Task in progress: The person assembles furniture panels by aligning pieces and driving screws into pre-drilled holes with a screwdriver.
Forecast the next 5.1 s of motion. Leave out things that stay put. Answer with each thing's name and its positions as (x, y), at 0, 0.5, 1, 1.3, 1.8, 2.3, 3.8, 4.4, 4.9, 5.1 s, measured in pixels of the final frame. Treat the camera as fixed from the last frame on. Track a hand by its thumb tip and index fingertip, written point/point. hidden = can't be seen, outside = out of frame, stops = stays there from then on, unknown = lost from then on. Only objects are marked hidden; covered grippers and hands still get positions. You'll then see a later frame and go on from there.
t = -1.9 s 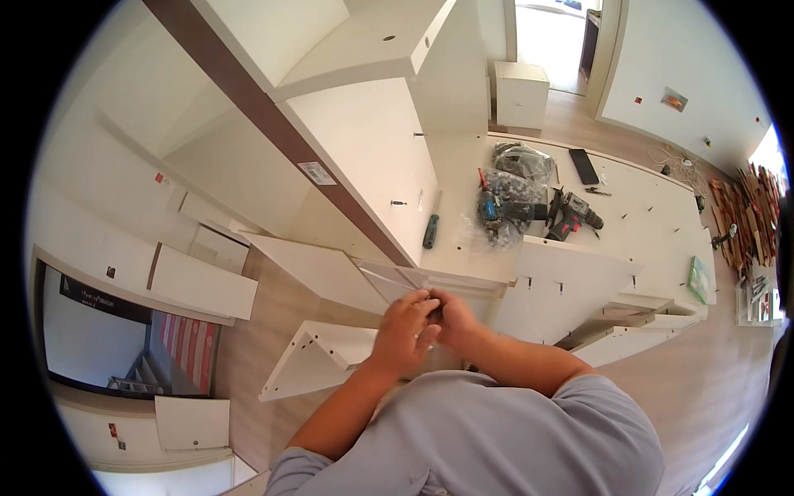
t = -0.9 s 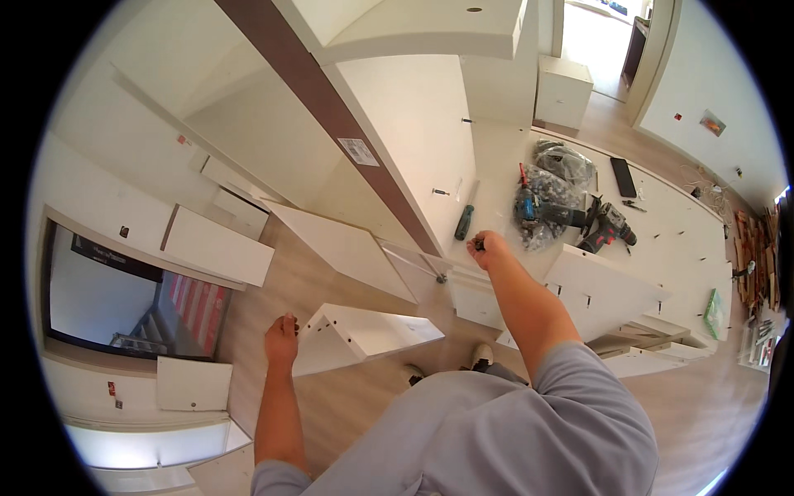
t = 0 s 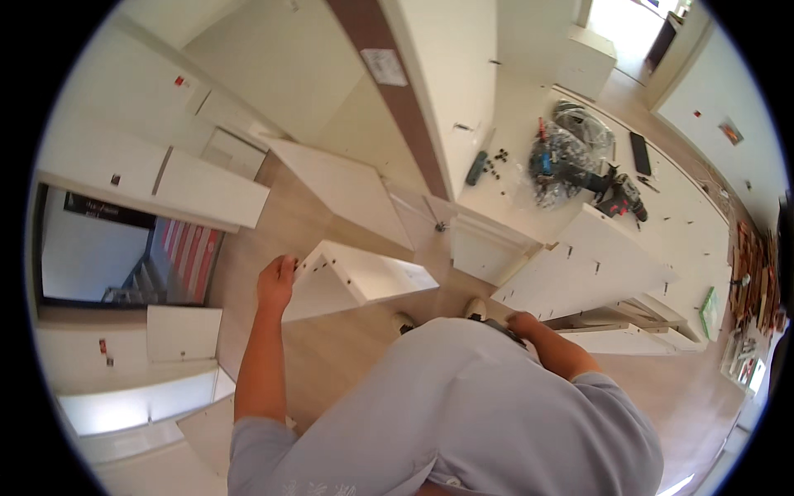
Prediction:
L-shaped white panel assembly: (347, 280) (320, 315) (331, 346) (322, 347) (312, 336) (314, 338) (327, 334) (298, 327) (311, 364) (324, 372)
notched white panel with bolts: (589, 267) (589, 267) (589, 267) (589, 267) (589, 267) (589, 267) (538, 297) (530, 334) (531, 365) (531, 366)
left hand: (289, 258)/(292, 262) (307, 258)/(307, 261) (314, 262)/(311, 255) (313, 262)/(309, 255) (316, 265)/(310, 253) (317, 263)/(307, 257) (309, 268)/(295, 265) (317, 280)/(306, 271) (315, 319)/(308, 309) (328, 327)/(322, 315)
right hand: (507, 328)/(506, 325) (548, 336)/(545, 332) (495, 387)/(496, 381) (485, 422)/(487, 419) (514, 393)/(518, 387) (594, 295)/(599, 281) (562, 319)/(573, 306) (532, 375)/(540, 365) (533, 417)/(530, 402) (535, 416)/(537, 404)

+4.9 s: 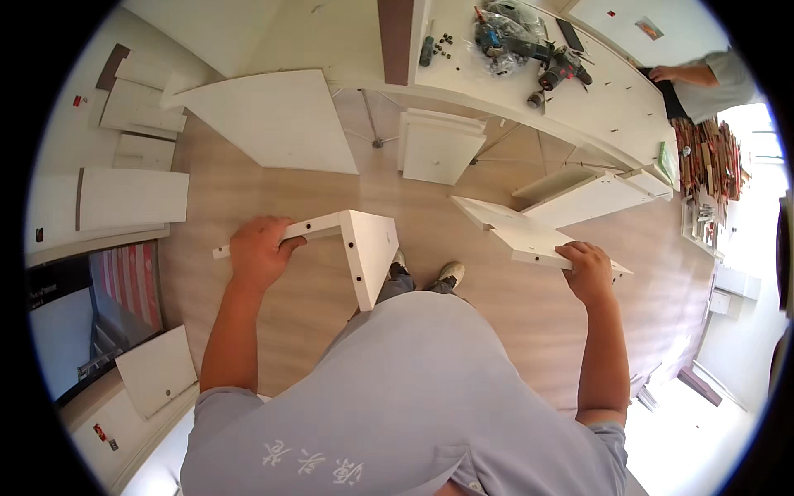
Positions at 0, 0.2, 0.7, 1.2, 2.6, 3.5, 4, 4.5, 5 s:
L-shaped white panel assembly: (354, 242) (367, 240) (363, 236) (357, 242) (356, 263) stops
notched white panel with bolts: (527, 236) (529, 240) (540, 253) (521, 275) (449, 312) (439, 301) stops
left hand: (301, 239)/(289, 228) (321, 242)/(310, 228) (314, 234)/(303, 224) (317, 236)/(303, 231) (330, 233)/(314, 227) stops
right hand: (568, 267)/(561, 251) (568, 267)/(567, 253) (579, 293)/(596, 291) (560, 315)/(558, 311) (513, 336)/(500, 329) (503, 317)/(489, 312) stops

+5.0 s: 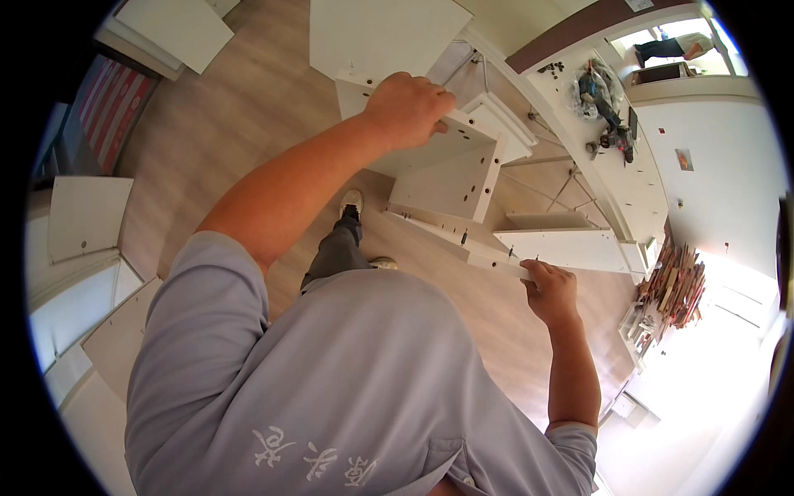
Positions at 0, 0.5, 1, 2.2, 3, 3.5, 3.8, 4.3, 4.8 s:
L-shaped white panel assembly: (443, 170) (443, 168) (442, 169) (455, 151) (455, 173) (413, 129) (432, 142) (446, 150) (458, 147)
notched white panel with bolts: (469, 246) (469, 242) (469, 239) (496, 240) (514, 253) (491, 245) stops
left hand: (440, 127)/(435, 111) (438, 126)/(436, 110) (439, 127)/(436, 110) (444, 121)/(442, 105) (477, 161)/(487, 138) (489, 180)/(498, 145) (479, 236)/(490, 199) (500, 217)/(493, 185) (501, 209)/(490, 185)
right hand: (526, 280)/(526, 266) (526, 277)/(525, 263) (526, 269)/(527, 257) (535, 255)/(533, 240) (459, 248)/(477, 231) (487, 257)/(506, 241) (524, 311)/(537, 301) (504, 346)/(508, 339) (533, 320)/(534, 315)

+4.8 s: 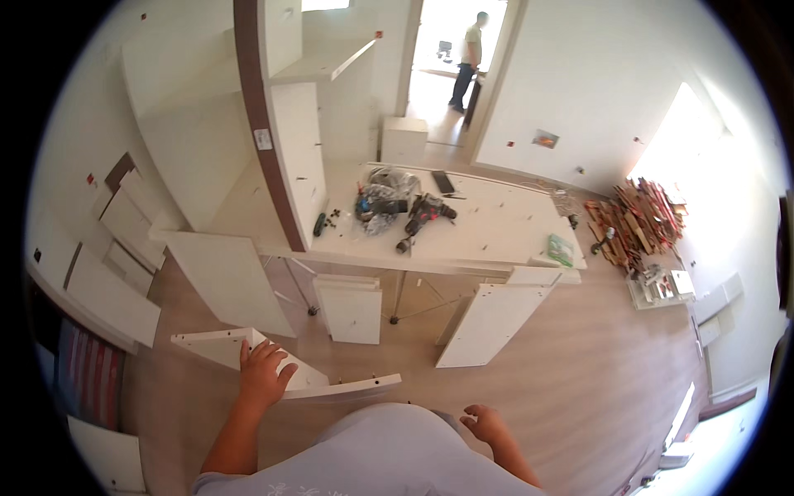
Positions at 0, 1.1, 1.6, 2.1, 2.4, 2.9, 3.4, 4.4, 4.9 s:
L-shaped white panel assembly: (236, 348) (273, 359) (271, 356) (273, 358) (271, 358) (272, 359) (270, 362) (260, 357) (257, 354)
left hand: (295, 368)/(285, 357) (269, 373)/(246, 355) (267, 375)/(246, 354) (265, 379)/(245, 358) (264, 379)/(244, 358) (263, 380)/(243, 360) (264, 383)/(243, 361) (269, 380)/(247, 358) (269, 379)/(248, 356)
right hand: (462, 419)/(466, 412) (376, 240)/(374, 241) (370, 239)/(364, 228) (370, 245)/(364, 244) (374, 243)/(368, 239) (375, 238)/(372, 233) (361, 241)/(356, 237) (329, 228)/(333, 225) (338, 206)/(338, 210)

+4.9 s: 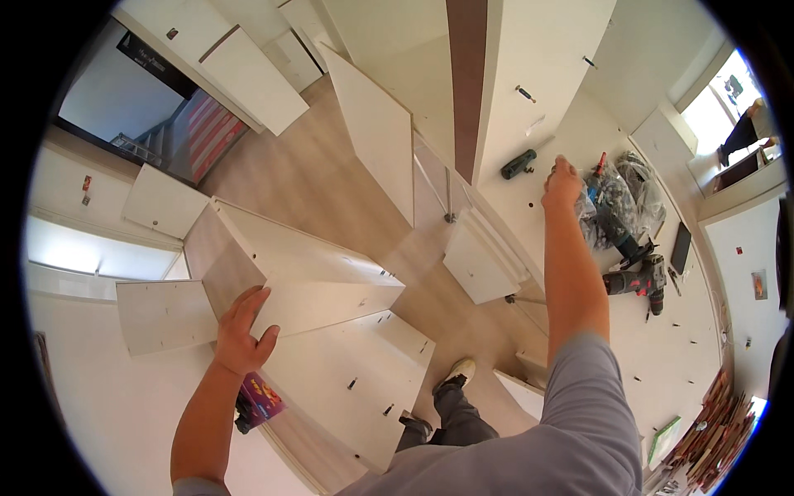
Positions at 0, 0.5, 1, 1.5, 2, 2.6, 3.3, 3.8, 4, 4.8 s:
L-shaped white panel assembly: (298, 275) (299, 273) (299, 275) (305, 272) (297, 282) (265, 252) (260, 259) stops
teal-handled screwdriver: (520, 162) (520, 162) (520, 162) (527, 160) (528, 189) outside (235, 476) outside outside outside
left hand: (273, 329)/(265, 292) (274, 326)/(267, 290) (275, 326)/(267, 290) (275, 321)/(268, 285) (277, 322)/(268, 287) (301, 312)/(293, 271) (304, 465)/(326, 461) outside outside (283, 478)/(291, 483)
right hand: (557, 159)/(553, 163) (537, 166)/(530, 170) (519, 163)/(515, 176) (518, 158)/(513, 172) (527, 188)/(512, 206) outside/(457, 481) (268, 455)/(287, 450) outside outside outside

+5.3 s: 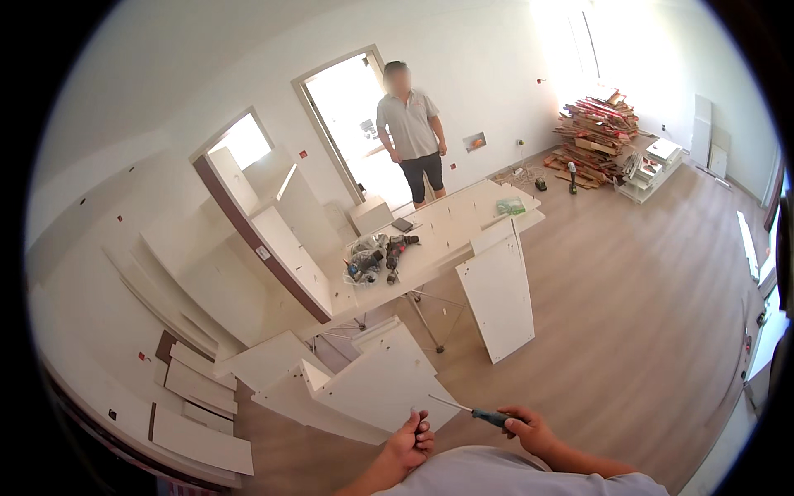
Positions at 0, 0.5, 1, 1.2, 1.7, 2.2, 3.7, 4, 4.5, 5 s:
teal-handled screwdriver: (486, 415) (401, 430) (367, 443) (367, 441) (372, 437) (405, 443) (384, 452) (379, 460) (386, 494) (346, 460)
single metal cam lock: hidden hidden hidden hidden (309, 407) (377, 406) (361, 418) (359, 425) (372, 460) (355, 421)
left hand: (409, 412)/(425, 417) (357, 407)/(364, 412) (341, 422)/(341, 421) (339, 424)/(338, 422) (325, 414)/(322, 411) (320, 402)/(319, 384) (330, 430)/(332, 435) (334, 446)/(336, 453) (310, 414)/(312, 424) (326, 389)/(334, 384)
right hand: (505, 423)/(497, 414) (419, 440)/(419, 430) (379, 457)/(381, 443) (376, 458)/(378, 439) (372, 448)/(381, 433) (402, 456)/(412, 444) (386, 468)/(392, 454) (378, 475)/(384, 461) outside/(391, 493) (341, 470)/(348, 463)

